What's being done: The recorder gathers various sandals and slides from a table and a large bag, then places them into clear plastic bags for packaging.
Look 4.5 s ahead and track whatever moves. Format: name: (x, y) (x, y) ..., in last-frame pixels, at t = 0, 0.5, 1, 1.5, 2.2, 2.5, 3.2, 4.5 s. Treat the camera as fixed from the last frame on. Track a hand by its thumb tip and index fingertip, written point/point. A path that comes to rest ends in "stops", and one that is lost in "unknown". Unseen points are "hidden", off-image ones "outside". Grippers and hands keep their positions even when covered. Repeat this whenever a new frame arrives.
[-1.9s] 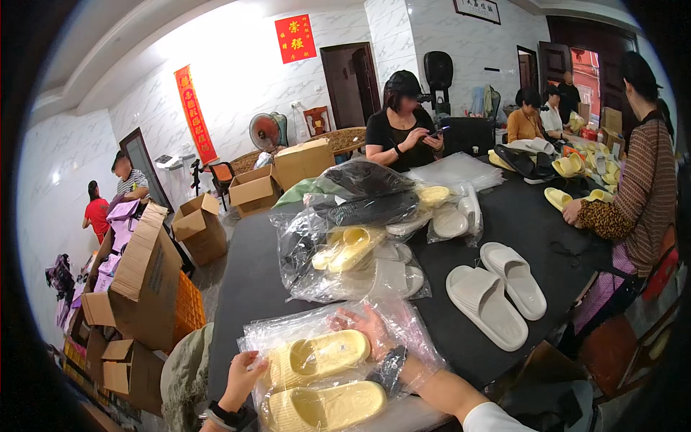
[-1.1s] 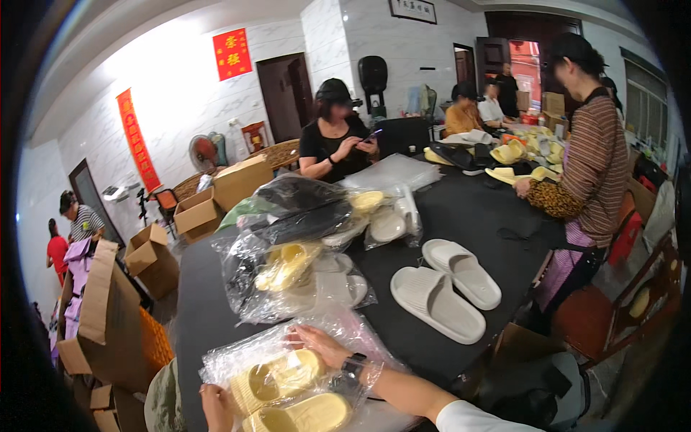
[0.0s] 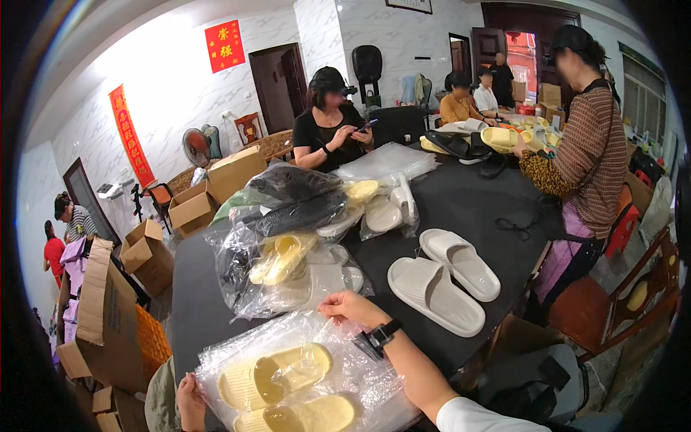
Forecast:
clear plastic bag: (297, 380) (299, 386) (292, 387) (282, 391) (277, 398) (280, 398) (284, 394) (298, 389)
left hand: (189, 374)/(193, 379) (214, 401)/(203, 393) outside/(243, 428) outside outside outside outside unknown
right hand: (321, 309)/(319, 313) (334, 299)/(330, 298) (340, 305)/(336, 295) (367, 380)/(363, 367) (365, 361)/(363, 364) (375, 355)/(377, 359) (369, 357)/(369, 376) (360, 344)/(360, 362)

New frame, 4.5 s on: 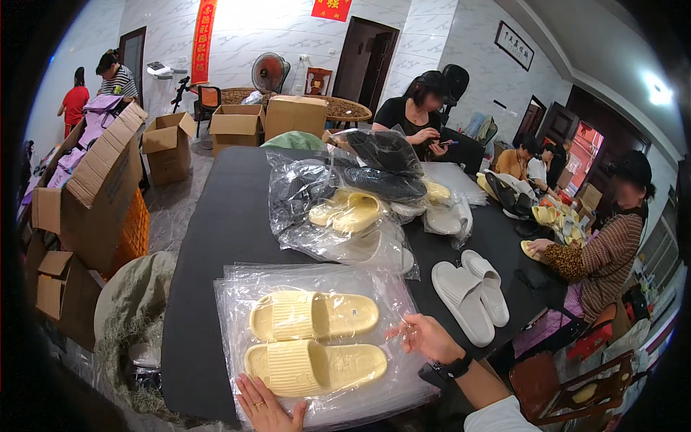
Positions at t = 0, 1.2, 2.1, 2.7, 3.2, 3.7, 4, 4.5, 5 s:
pair of yellow slides: (314, 341) (313, 343) (461, 270) (328, 374) (312, 343) (318, 298) (312, 352) (382, 308) (356, 386)
right hand: (409, 316)/(402, 332) (339, 356)/(319, 330) (474, 269)/(472, 262) (333, 374)/(334, 369) (328, 348)/(320, 341) (315, 291)/(326, 292) (313, 355)/(321, 348) (385, 303)/(393, 303) (365, 388)/(369, 380)

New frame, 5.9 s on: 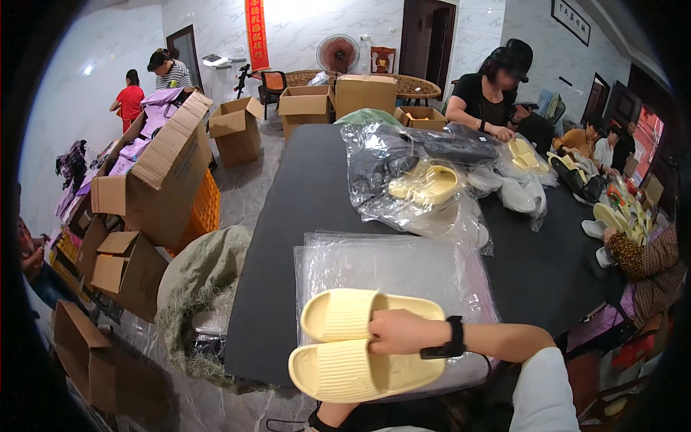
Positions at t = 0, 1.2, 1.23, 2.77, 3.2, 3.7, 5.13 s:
pair of yellow slides: (367, 346) (523, 297) (522, 298) (523, 291) stops
pair of yellow slides: (424, 184) (424, 184) (424, 184) (383, 319) (375, 320) (380, 319) (475, 303)
clear plastic bag: (418, 188) (418, 188) (418, 188) (399, 314) (395, 319) (395, 317) (384, 312)
left hand: (376, 368)/(355, 343) (375, 367)/(343, 336) (375, 367)/(343, 336) (377, 365)/(365, 340) (289, 363)/(280, 351) (312, 370)/(306, 361) (355, 355)/(325, 330)
right hand: (372, 345)/(376, 336) (530, 289)/(534, 288) (532, 286)/(537, 286) (486, 244)/(481, 248) (494, 308)/(491, 324) (488, 294)/(471, 298) (474, 325)/(469, 306)

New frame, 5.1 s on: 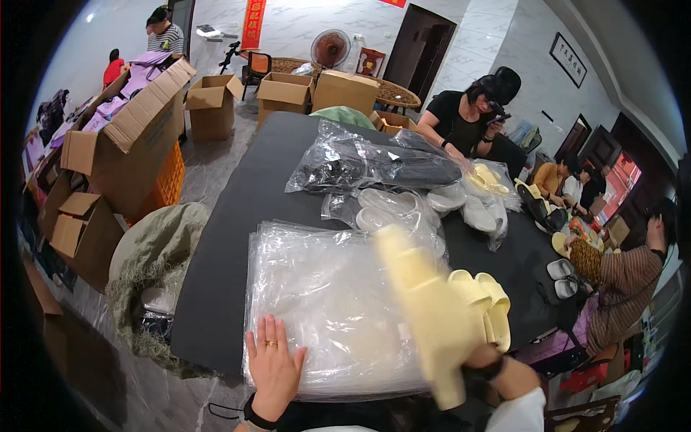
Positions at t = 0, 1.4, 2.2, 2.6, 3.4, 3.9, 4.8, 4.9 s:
pair of yellow slides: (430, 313) (306, 287) (400, 322) (480, 308) (498, 304) stops
pair of light gray slides: (395, 215) (395, 215) (395, 215) (395, 215) (386, 218) (404, 195) (354, 266) (355, 265)
clear plastic bag: (385, 216) (385, 216) (385, 216) (385, 216) (378, 217) (403, 194) (358, 259) (359, 259)
left hand: (304, 350)/(277, 321) (311, 355)/(289, 330) (304, 356)/(277, 323) (302, 355)/(279, 324) (300, 356)/(277, 325) (300, 353)/(277, 324) (300, 353)/(283, 324) (306, 352)/(291, 323)
right hand: (427, 334)/(424, 315) (330, 289)/(337, 286) (399, 333)/(407, 334) (476, 308)/(482, 311) (425, 243)/(430, 252) (448, 210)/(444, 207) (356, 274)/(364, 240) (355, 271)/(359, 256)

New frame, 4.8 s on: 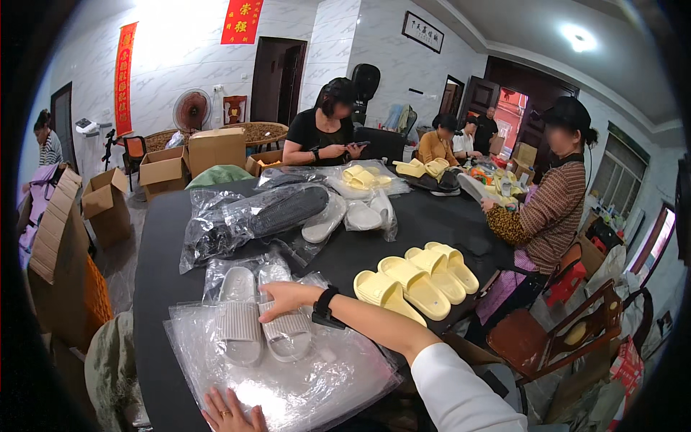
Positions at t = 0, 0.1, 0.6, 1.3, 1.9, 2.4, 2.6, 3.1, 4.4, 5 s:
pair of light gray slides: (262, 314) (263, 314) (253, 288) (263, 357) (270, 362) (266, 353) (269, 362) (261, 371) (276, 348) (280, 338)
clear plastic bag: (265, 307) (265, 306) (245, 284) (272, 350) (279, 354) (279, 350) (282, 354) (283, 356) (277, 354) (277, 360)
left hand: (256, 409)/(228, 390) (260, 407)/(233, 387) (279, 402)/(255, 380) (283, 417)/(273, 399) (246, 414)/(223, 398) (226, 409)/(199, 393) (218, 411)/(203, 395) (235, 411)/(213, 396) (244, 417)/(214, 400) (244, 429)/(214, 415)
right hand: (264, 321)/(260, 288) (262, 320)/(262, 304) (268, 243)/(272, 238) (276, 358)/(281, 318) (306, 280)/(292, 294) (303, 323)/(292, 339) (312, 342)/(297, 350) (267, 370)/(257, 359) (273, 348)/(270, 345) (275, 333)/(271, 330)

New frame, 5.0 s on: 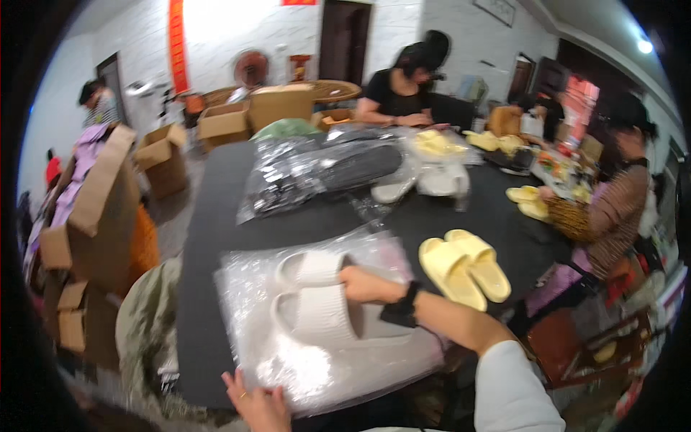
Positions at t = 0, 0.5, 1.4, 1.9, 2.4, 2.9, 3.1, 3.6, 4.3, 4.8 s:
pair of light gray slides: (337, 299) (338, 295) (302, 303) (294, 301) (329, 361) (396, 282) (386, 341) (448, 280) (442, 257) (442, 257)
left hand: (279, 390)/(251, 373) (275, 385)/(255, 379) (269, 380)/(255, 379) (295, 382)/(269, 364) (288, 387)/(260, 365) (280, 386)/(271, 364) (300, 377)/(276, 352) (302, 376)/(274, 351) (311, 380)/(286, 350) unknown
right hand: (333, 293)/(329, 290) (338, 289)/(330, 283) (308, 299)/(302, 296) (293, 295)/(292, 291) (340, 358)/(334, 355) (418, 288)/(410, 279) (400, 334)/(392, 330) (451, 273)/(452, 269) (373, 324)/(368, 295) (371, 340)/(360, 313)

